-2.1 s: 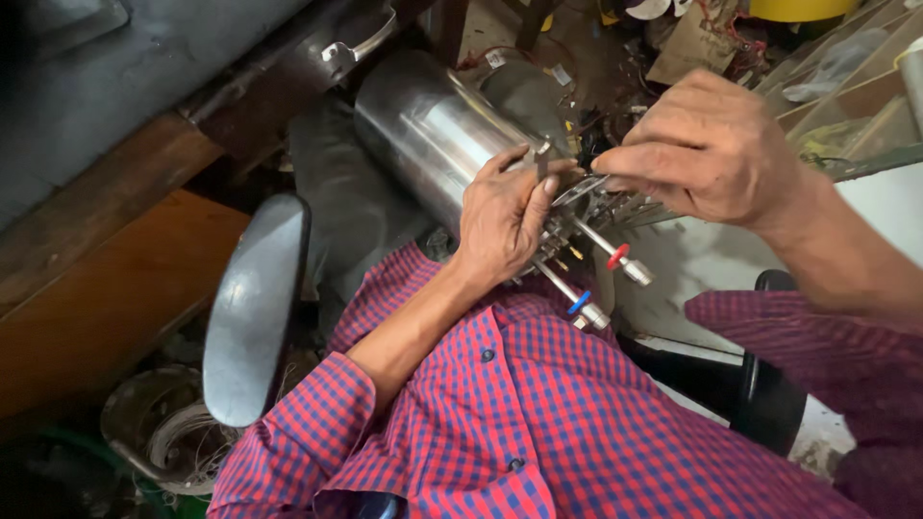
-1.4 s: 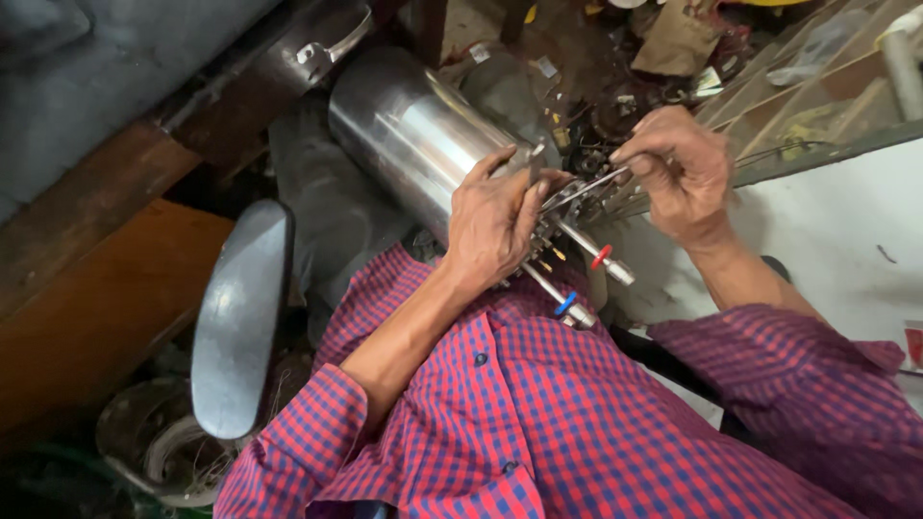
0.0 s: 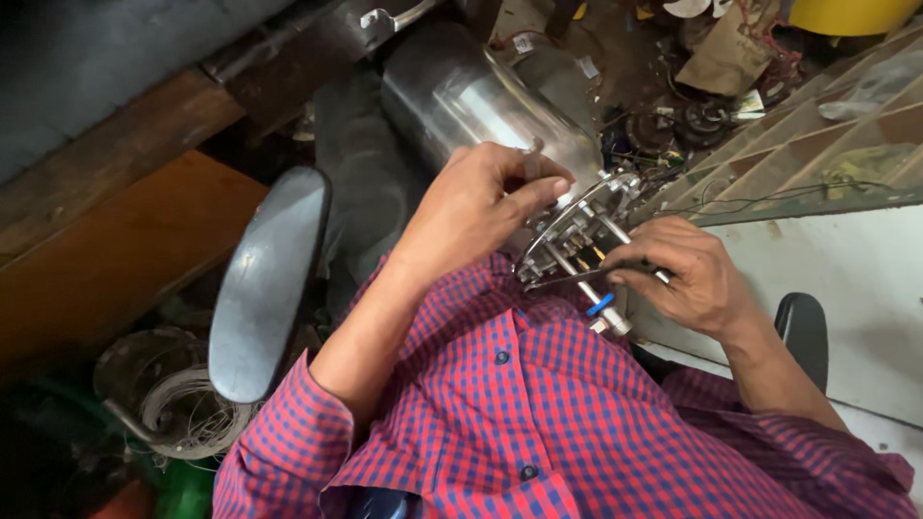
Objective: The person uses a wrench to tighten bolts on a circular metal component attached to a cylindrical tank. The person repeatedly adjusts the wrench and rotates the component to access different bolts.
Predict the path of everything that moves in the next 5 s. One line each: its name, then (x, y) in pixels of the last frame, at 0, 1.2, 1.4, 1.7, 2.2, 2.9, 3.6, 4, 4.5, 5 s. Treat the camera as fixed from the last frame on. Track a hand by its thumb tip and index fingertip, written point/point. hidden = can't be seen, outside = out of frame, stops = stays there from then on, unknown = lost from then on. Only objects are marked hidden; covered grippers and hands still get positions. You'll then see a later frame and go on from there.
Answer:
ring-ended steel wrench: (594, 274) (640, 226) (621, 214) (574, 215) (609, 188) (638, 216) (596, 197) (635, 197) (608, 217) (616, 207)
small open-ended steel wrench: (532, 164) (533, 171) (534, 169) (530, 171) (535, 170) (542, 173) (550, 174) (557, 180) (554, 169) (554, 167)
left hand: (559, 185)/(560, 179) (562, 189)/(565, 173) (560, 188)/(562, 176) (555, 187)/(562, 174) (555, 188)/(579, 168) (563, 190)/(576, 173) (567, 194)/(585, 171) (577, 193)/(591, 173) (571, 189)/(581, 170) (574, 187)/(580, 168)
right hand: (614, 280)/(611, 259) (676, 237)/(679, 213) (637, 223)/(638, 195) (629, 232)/(589, 206) (635, 175)/(639, 156) (685, 225)/(682, 197) (627, 222)/(614, 209) (676, 177)/(673, 173) (640, 230)/(628, 206) (618, 230)/(572, 225)

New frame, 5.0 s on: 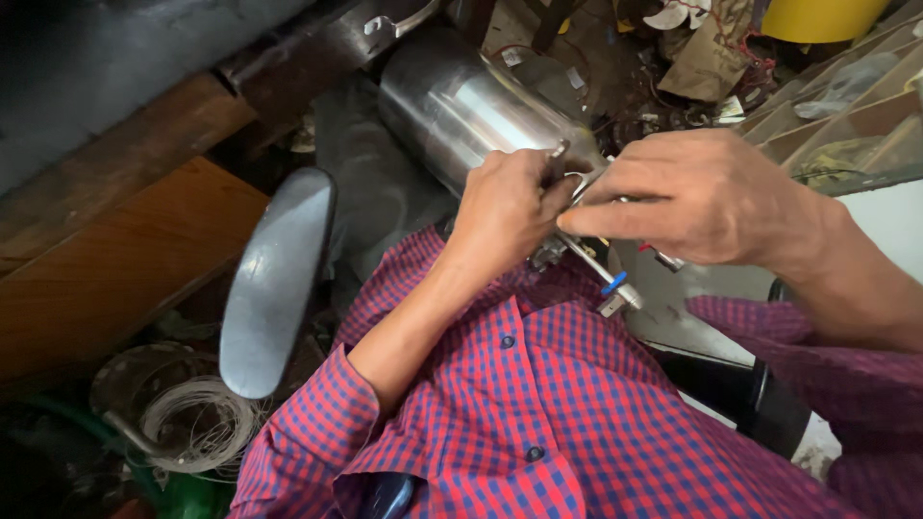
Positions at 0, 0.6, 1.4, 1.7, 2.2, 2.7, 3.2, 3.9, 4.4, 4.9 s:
steel cylindrical tank with flange and pipes: (493, 130) (485, 124) (496, 130) (498, 130) (498, 134) (500, 131) (497, 128) (495, 124) (510, 138) (530, 171)
small open-ended steel wrench: (554, 163) (570, 165) (599, 122) (622, 110) (588, 92) (574, 105) (564, 119) (559, 145) (541, 101) (539, 116)
left hand: (574, 182)/(579, 164) (584, 184)/(591, 168) (612, 152)/(601, 146) (629, 136)/(607, 117) (606, 118)/(580, 111) (591, 127)/(579, 124) (590, 137)/(577, 138) (581, 159)/(574, 160) (571, 126)/(561, 124) (566, 138)/(560, 144)
right hand: (619, 222)/(574, 218) (645, 167)/(644, 171) (621, 306)/(630, 230) (621, 268)/(637, 234) (624, 251)/(630, 220) (632, 229)/(634, 206) (636, 223)/(633, 200) (624, 237)/(628, 208) (606, 285)/(613, 227) (595, 306)/(609, 267)

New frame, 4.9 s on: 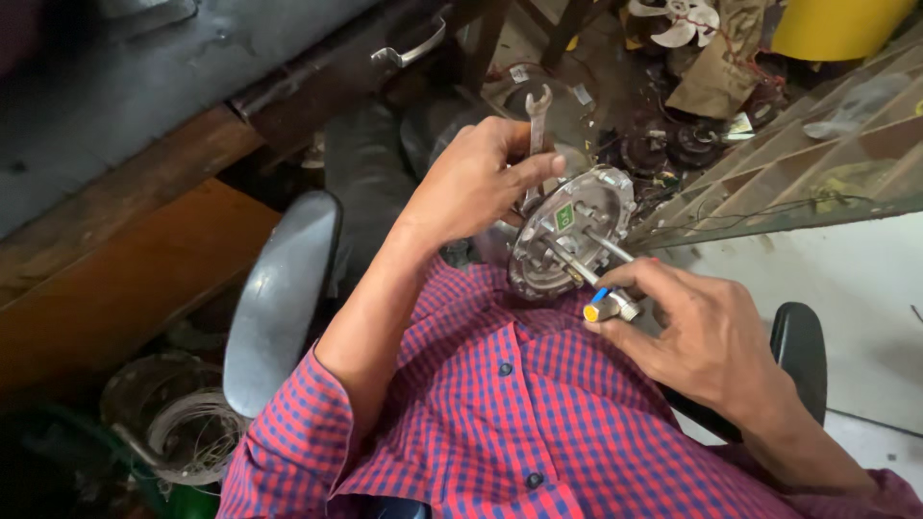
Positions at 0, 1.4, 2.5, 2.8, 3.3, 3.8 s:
steel cylindrical tank with flange and pipes: (528, 190) (512, 175) (539, 158) (541, 174) (540, 160) (540, 164)
small open-ended steel wrench: (537, 137) (565, 142) (585, 154) (572, 185) (582, 187) (594, 179)
left hand: (562, 158)/(557, 163) (570, 133)/(599, 145) (594, 162)/(606, 179) (605, 185)/(607, 192) (621, 179)/(618, 198) (625, 175)/(601, 211)
right hand: (595, 323)/(609, 284) (675, 294)/(682, 256) (639, 331)/(635, 288) (648, 349)/(618, 299) (748, 242)/(744, 230) (686, 240)/(672, 236)

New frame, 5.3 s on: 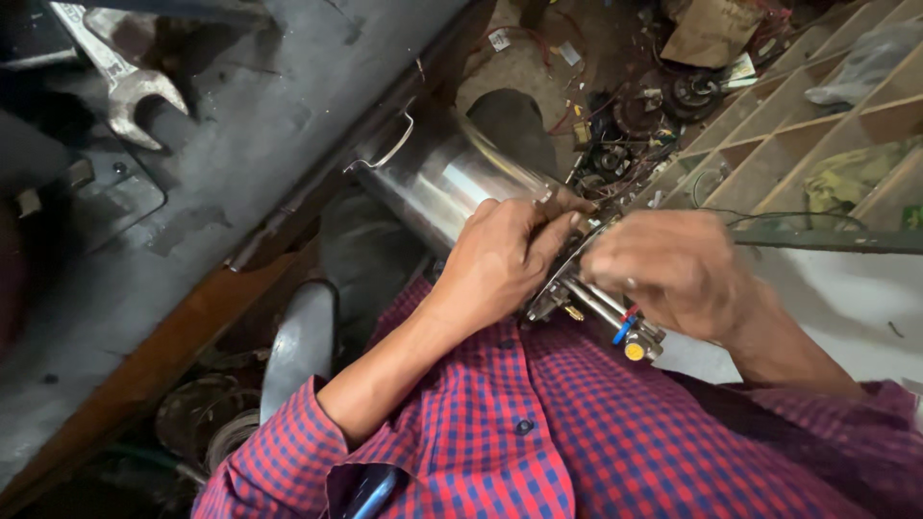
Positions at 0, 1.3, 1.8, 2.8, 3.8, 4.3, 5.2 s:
steel cylindrical tank with flange and pipes: (480, 205) (474, 198) (467, 198) (465, 200) (457, 211) (456, 214) (469, 214)
ring-ended steel wrench: hidden (656, 220) (611, 275) hidden hidden (624, 222) (622, 250)
small open-ended steel wrench: (541, 203) (552, 198) (533, 208) (544, 208) (569, 215) (576, 215) (586, 214)
left hand: (576, 214)/(586, 204) (567, 216)/(562, 218) (546, 227)/(549, 222) (557, 225)/(555, 223) (569, 173)/(609, 211) (607, 173)/(600, 229) (596, 172)/(584, 231)
right hand: (597, 282)/(600, 260) (652, 209)/(670, 195) (672, 254)/(668, 239) (567, 316)/(552, 304) (571, 294)/(551, 282) (589, 301)/(577, 278) (620, 248)/(639, 220)

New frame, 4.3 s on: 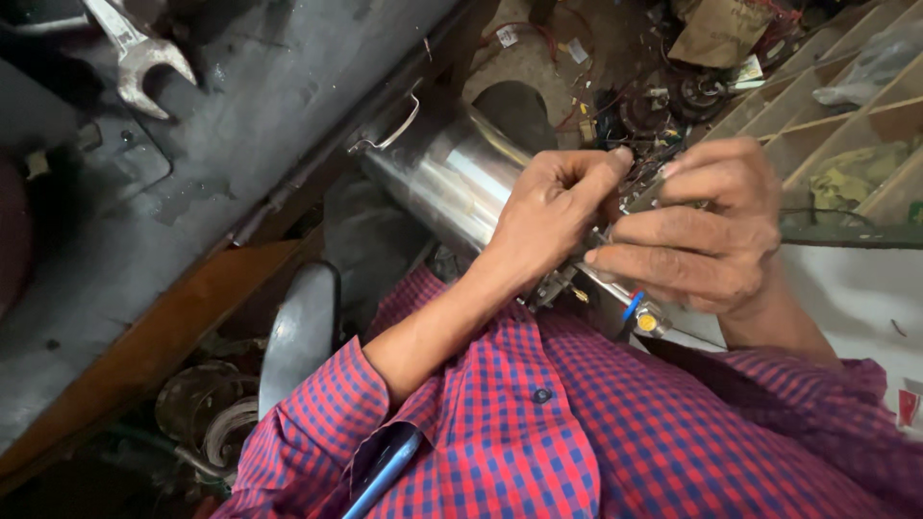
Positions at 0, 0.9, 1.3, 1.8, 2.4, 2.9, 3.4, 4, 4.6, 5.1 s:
steel cylindrical tank with flange and pipes: (479, 193) (491, 194) (480, 203) (495, 195) (485, 187) (475, 194) (482, 189) (496, 204) (479, 213) (478, 216)
ring-ended steel wrench: (642, 195) (636, 230) (720, 222) hidden hidden hidden hidden (641, 327) (630, 204) (525, 242)
small open-ended steel wrench: (594, 194) (603, 196) (562, 173) (550, 183) (536, 194) (565, 175) (542, 170) (512, 167) (506, 193) (503, 191)
left hand: (625, 155)/(616, 211) (614, 154)/(600, 214) (589, 158)/(590, 187) (569, 154)/(565, 164) (564, 197)/(559, 194) (595, 175)/(575, 174) (555, 174)/(552, 183) (522, 151)/(524, 177) (509, 217)/(517, 198) (517, 205)/(509, 223)
right hand: (606, 272)/(596, 248) (635, 228)/(654, 202) (721, 207)/(725, 178) (624, 310)/(616, 259) (638, 256)/(627, 226) (641, 245)/(628, 217) (635, 239)/(619, 214) (601, 266)/(591, 289) (650, 179)/(672, 108) (529, 250)/(499, 221)

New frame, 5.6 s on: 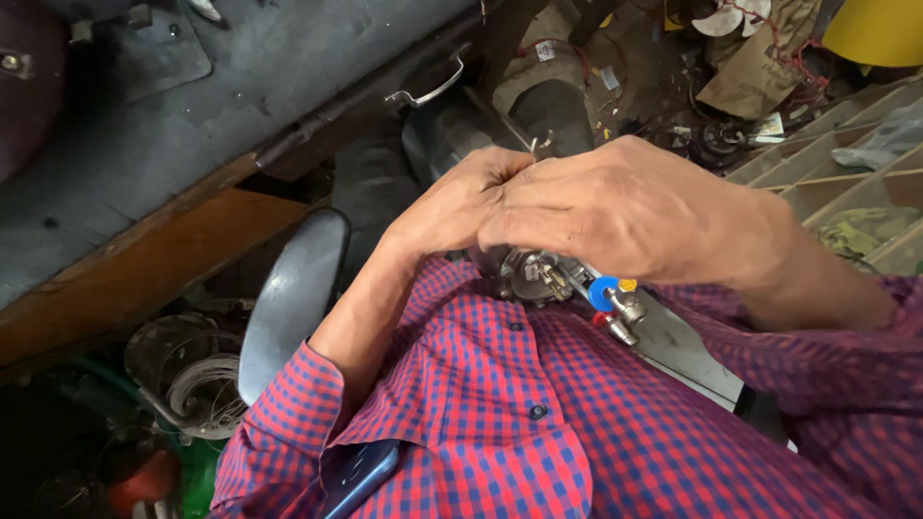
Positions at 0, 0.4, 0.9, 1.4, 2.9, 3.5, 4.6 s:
steel cylindrical tank with flange and pipes: (502, 187) (505, 185) (500, 185) (501, 187) (494, 178) (497, 183) (484, 184)
ring-ended steel wrench: (561, 202) (564, 195) (567, 186) (562, 212) (607, 202) (585, 204) (599, 213)
small open-ended steel wrench: (538, 153) hidden hidden hidden (573, 157) (575, 159) hidden
left hand: (551, 175)/(545, 195) (536, 208)/(554, 192) (566, 201)/(571, 177) (576, 124)/(611, 142) (569, 116)/(602, 174) (574, 124)/(602, 172) (569, 129)/(598, 184)
right hand: (539, 247)/(497, 234) (515, 266)/(487, 236) (542, 221)/(513, 209) (553, 199)/(552, 166) (656, 187)/(650, 158) (617, 176)/(587, 175) (647, 193)/(649, 178)

